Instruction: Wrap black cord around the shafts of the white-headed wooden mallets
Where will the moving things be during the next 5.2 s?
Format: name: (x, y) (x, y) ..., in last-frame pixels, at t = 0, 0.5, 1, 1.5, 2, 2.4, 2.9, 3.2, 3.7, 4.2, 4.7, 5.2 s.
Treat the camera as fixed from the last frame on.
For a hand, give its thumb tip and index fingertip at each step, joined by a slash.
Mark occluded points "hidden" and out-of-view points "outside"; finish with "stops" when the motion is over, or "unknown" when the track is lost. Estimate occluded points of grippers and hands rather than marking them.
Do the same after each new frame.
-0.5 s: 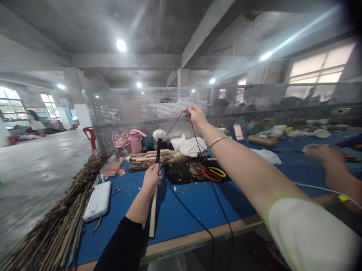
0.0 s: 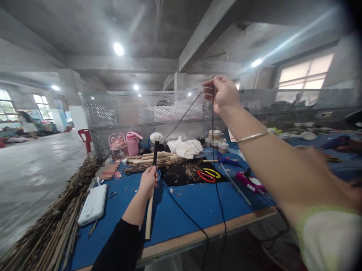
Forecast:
white-headed wooden mallet: (153, 177) (157, 176) (165, 178) (163, 175) (165, 173) (167, 172) (170, 172) (173, 179) (172, 180) (173, 183) stops
black cord: (213, 132) (191, 216) (200, 206) (198, 205) (200, 208) (200, 208) (201, 208) (201, 209) stops
left hand: (157, 165)/(158, 169) (163, 164)/(162, 169) (171, 165)/(171, 170) (167, 166)/(167, 169) unknown
right hand: (216, 78)/(215, 81) (245, 184)/(235, 178) (187, 181)/(177, 169) (172, 167)/(170, 167) (174, 162)/(174, 165) (171, 164)/(172, 167) (172, 163)/(172, 166) (172, 167)/(173, 171) (171, 168)/(171, 172) (170, 171)/(173, 175) stops

